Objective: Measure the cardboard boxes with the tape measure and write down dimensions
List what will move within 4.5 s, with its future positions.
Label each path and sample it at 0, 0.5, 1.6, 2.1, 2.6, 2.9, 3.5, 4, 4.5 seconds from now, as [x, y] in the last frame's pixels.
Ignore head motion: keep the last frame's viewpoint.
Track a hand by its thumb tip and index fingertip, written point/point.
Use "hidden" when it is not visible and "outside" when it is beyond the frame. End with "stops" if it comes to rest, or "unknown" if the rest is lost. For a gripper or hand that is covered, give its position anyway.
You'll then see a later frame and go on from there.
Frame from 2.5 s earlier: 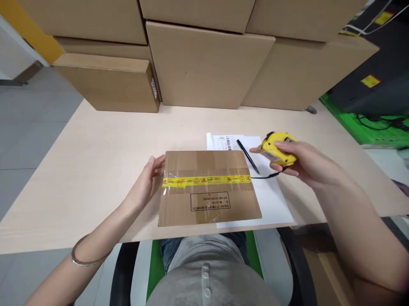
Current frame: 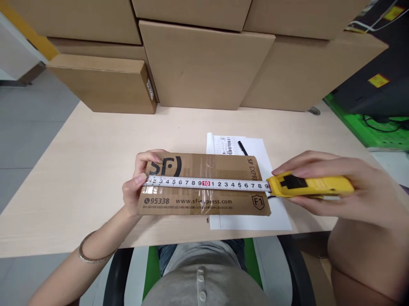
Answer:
SF Express cardboard box with yellow tape: [204, 184] hidden [201, 188] [201, 191] [203, 186] [202, 186] [201, 183] [204, 191] [196, 194]
yellow tape measure: [310, 185] [193, 177] [234, 126] [210, 138] [255, 143] [255, 143] [234, 120] [259, 153] [223, 172]
right hand: [282, 194]/[283, 176] [181, 203]/[180, 178] [217, 131]/[216, 122] [199, 154]/[194, 135] [240, 156]/[241, 137] [240, 158]/[243, 141] [230, 115]/[224, 115] [250, 157]/[252, 140] [224, 160]/[226, 166]

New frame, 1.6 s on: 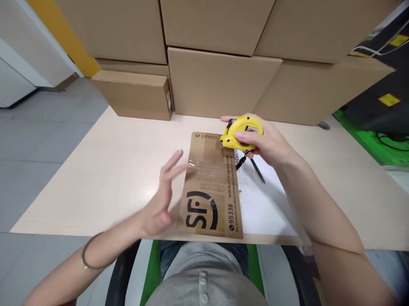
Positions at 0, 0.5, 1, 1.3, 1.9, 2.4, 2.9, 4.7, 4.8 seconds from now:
SF Express cardboard box with yellow tape: [211, 184] [211, 188] [213, 184] [211, 184] [210, 182] [213, 188] [205, 192] [203, 195] [202, 195]
yellow tape measure: [243, 133] [220, 141] [260, 148] [259, 147] [245, 128] [269, 159] [233, 175] stops
black pen: [257, 169] [257, 169] [257, 169] [257, 169] [257, 169] hidden hidden [271, 160] [270, 160]
left hand: [170, 222]/[188, 162] [187, 143]/[205, 141] [197, 149]/[201, 133] [196, 149]/[200, 132] [180, 262]/[194, 184] unknown
right hand: [228, 135]/[227, 129] [211, 154]/[209, 138] [247, 159]/[249, 142] [248, 160]/[250, 146] [240, 123]/[235, 123] [257, 159]/[259, 146] [232, 163]/[234, 169] [242, 169]/[252, 176] [241, 170]/[252, 176]

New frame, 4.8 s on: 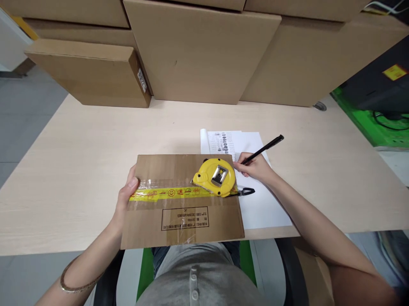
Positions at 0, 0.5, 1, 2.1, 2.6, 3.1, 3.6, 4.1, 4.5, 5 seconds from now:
yellow tape measure: [216, 177] [216, 177] [216, 177] [216, 177] [216, 177] [216, 177] [216, 177] [192, 184] [132, 193] [263, 181]
black pen: [261, 150] [264, 150] [263, 149] [265, 148] [264, 147] [262, 144] [229, 154] stops
right hand: [231, 163]/[242, 169] [231, 163]/[242, 169] [231, 163]/[244, 168] [234, 163]/[246, 167] [235, 163]/[247, 166] [236, 159]/[248, 165] [245, 146]/[246, 149] [191, 199]/[193, 170] [143, 205]/[108, 191] [264, 191]/[253, 172]

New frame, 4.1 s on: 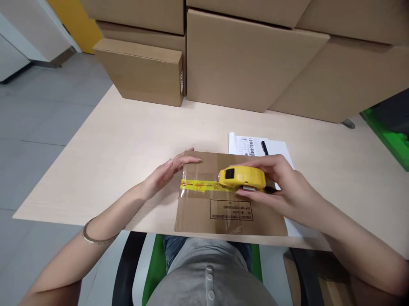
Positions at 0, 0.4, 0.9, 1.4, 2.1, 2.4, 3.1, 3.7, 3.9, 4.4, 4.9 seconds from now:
SF Express cardboard box with yellow tape: [229, 194] [227, 196] [228, 192] [226, 193] [226, 194] [227, 192] [244, 178] [246, 180] [244, 177] [243, 177] [241, 190]
yellow tape measure: [243, 178] [196, 178] [305, 185] [303, 181] [220, 174] [302, 168] [378, 198] [265, 163] [344, 168] [352, 167] [246, 172]
left hand: [173, 158]/[199, 162] [178, 166]/[198, 163] [184, 175]/[196, 165] [182, 174]/[194, 163] [170, 156]/[186, 145] [180, 154]/[200, 156] [178, 164]/[198, 151] [190, 165]/[191, 157] [193, 165]/[191, 157] [192, 164]/[191, 157] [177, 185]/[187, 168]
right hand: [239, 192]/[243, 166] [197, 191]/[174, 173] [303, 196]/[297, 176] [294, 192]/[291, 169] [214, 185]/[217, 168] [292, 157]/[288, 169] [331, 203]/[337, 171] [252, 179]/[244, 155] [315, 180]/[323, 158] [329, 180]/[333, 162] [235, 187]/[229, 162]

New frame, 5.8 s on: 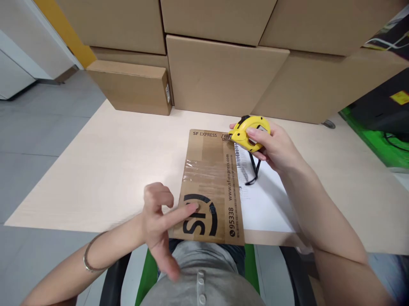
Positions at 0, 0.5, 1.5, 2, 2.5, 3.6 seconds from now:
SF Express cardboard box with yellow tape: [210, 185] [209, 190] [211, 190] [211, 183] [212, 202] [204, 192]
yellow tape measure: [250, 133] [205, 137] [219, 143] [252, 127] [260, 163] [217, 184]
black pen: [252, 163] [252, 163] [252, 163] [252, 163] [252, 163] [261, 147]
left hand: [185, 262]/[194, 208] [187, 132]/[196, 138] [186, 139]/[199, 136] [179, 238]/[170, 194] unknown
right hand: [241, 130]/[240, 131] [192, 148]/[192, 133] [207, 157]/[210, 139] [252, 117]/[243, 121] [251, 158]/[249, 159] [254, 158]/[254, 169]

